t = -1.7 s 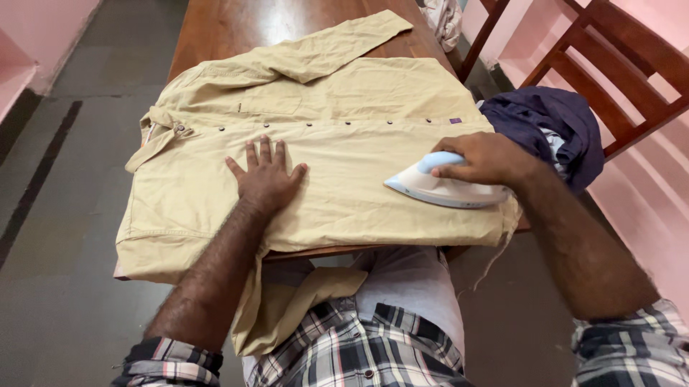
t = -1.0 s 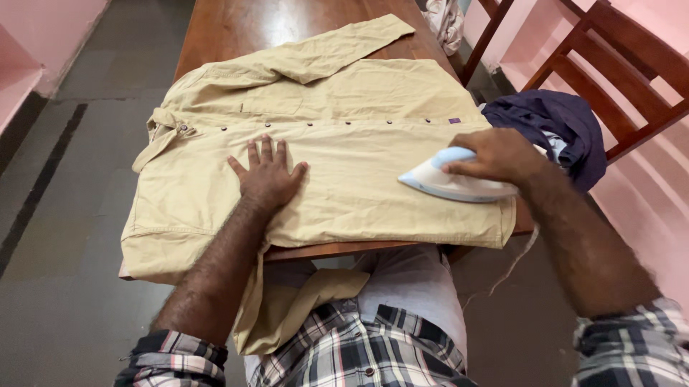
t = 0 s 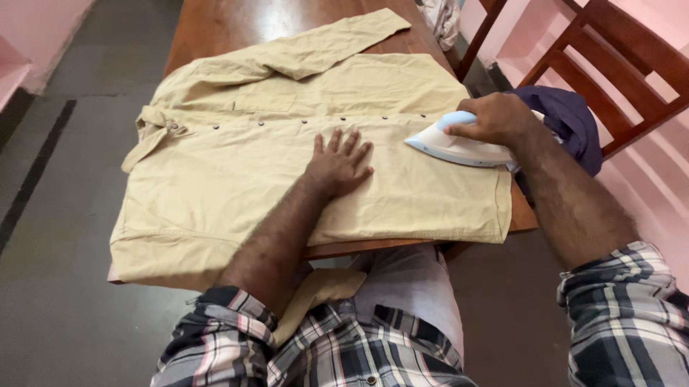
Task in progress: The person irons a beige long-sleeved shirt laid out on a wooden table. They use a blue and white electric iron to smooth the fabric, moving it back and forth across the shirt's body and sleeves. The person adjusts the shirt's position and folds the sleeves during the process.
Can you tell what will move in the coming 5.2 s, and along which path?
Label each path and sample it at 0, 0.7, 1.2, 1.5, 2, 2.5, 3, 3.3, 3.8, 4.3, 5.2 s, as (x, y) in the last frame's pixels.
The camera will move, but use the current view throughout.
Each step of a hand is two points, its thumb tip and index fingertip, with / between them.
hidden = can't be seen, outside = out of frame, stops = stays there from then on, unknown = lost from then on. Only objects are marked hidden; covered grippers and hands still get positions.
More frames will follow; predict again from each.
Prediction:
blue and white electric iron: (460, 143) (437, 208) (449, 161) (418, 185) (420, 152) (401, 191) (416, 146) (399, 173) (403, 148) (402, 158) (421, 188)
left hand: (372, 168)/(369, 141) (355, 162)/(355, 134) (350, 210)/(318, 172) (351, 219)/(309, 176) (351, 216)/(311, 178) (353, 217)/(309, 178) (352, 216)/(310, 177) (351, 217)/(309, 178) (328, 158)/(328, 135) (336, 154)/(335, 130) (336, 154)/(334, 130)
right hand: (449, 131)/(461, 114) (434, 207)/(439, 183) (436, 143)/(452, 122) (415, 170)/(416, 152) (412, 135)/(420, 116) (400, 177)/(394, 153) (414, 130)/(420, 110) (400, 162)/(397, 139) (401, 134)/(403, 114) (394, 148)/(405, 127) (416, 180)/(429, 159)

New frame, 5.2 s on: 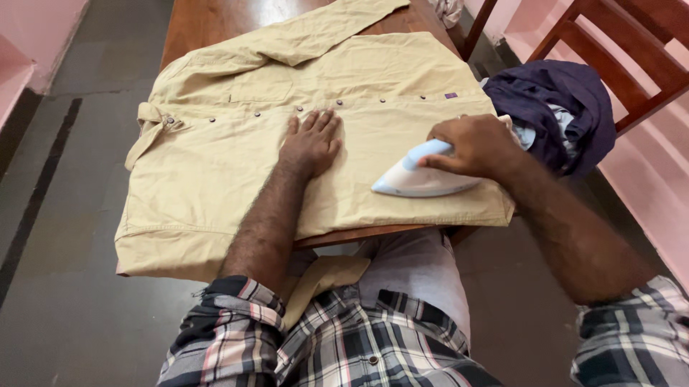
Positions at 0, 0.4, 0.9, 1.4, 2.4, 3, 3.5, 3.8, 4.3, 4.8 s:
blue and white electric iron: (426, 173) (435, 180) (439, 183) (408, 163) (375, 175) (365, 162) (366, 141) (347, 175) (334, 164) (332, 171)
left hand: (338, 142)/(336, 117) (338, 141)/(335, 116) (335, 141)/(333, 115) (334, 139)/(327, 109) (398, 266)/(394, 223) (394, 266)/(393, 223) (393, 267)/(394, 225) (394, 266)/(395, 225) (395, 271)/(396, 226) (401, 272)/(392, 222)
right hand: (421, 165)/(434, 142) (433, 171)/(443, 149) (441, 175)/(450, 152) (404, 154)/(419, 132) (370, 166)/(361, 135) (361, 153)/(348, 123) (355, 129)/(351, 98) (346, 165)/(330, 137) (329, 155)/(313, 125) (329, 162)/(313, 133)

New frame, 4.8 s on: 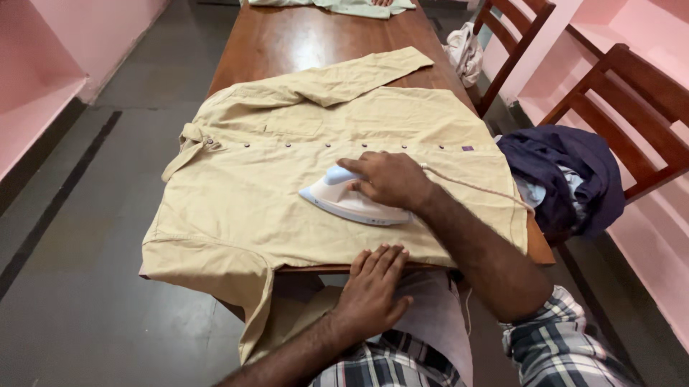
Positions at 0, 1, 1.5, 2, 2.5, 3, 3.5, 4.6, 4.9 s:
blue and white electric iron: (353, 198) (350, 189) (340, 213) (346, 181) (323, 209) (327, 203) (320, 214) (321, 199) (323, 192)
left hand: (407, 301)/(403, 251) (390, 290)/(385, 249) stops
right hand: (351, 189)/(340, 162) (348, 180)/(337, 154) (342, 206)/(325, 179) (342, 172)/(330, 147) (325, 201)/(307, 177) (326, 196)/(307, 171) (320, 209)/(299, 184) (319, 192)/(305, 165) (321, 186)/(308, 159)

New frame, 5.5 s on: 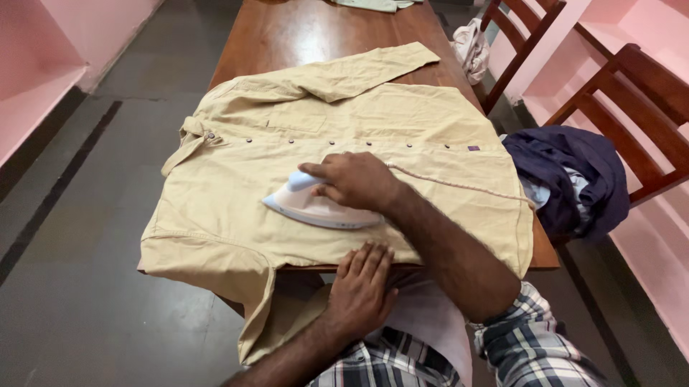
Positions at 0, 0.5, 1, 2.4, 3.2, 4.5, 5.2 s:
blue and white electric iron: (319, 203) (331, 186) (314, 203) (316, 178) (299, 189) (303, 170) (278, 201)
left hand: (393, 291)/(387, 249) (352, 282)/(344, 251) (349, 277)/(345, 251) (349, 277)/(346, 251) (343, 282)/(332, 252) (330, 277)/(323, 251) (331, 279)/(325, 251)
right hand: (315, 197)/(301, 169) (327, 178)/(316, 152) (311, 195)/(297, 169) (311, 170)/(301, 141) (295, 183)/(283, 157) (297, 162)/(289, 134) (273, 194)/(258, 167)

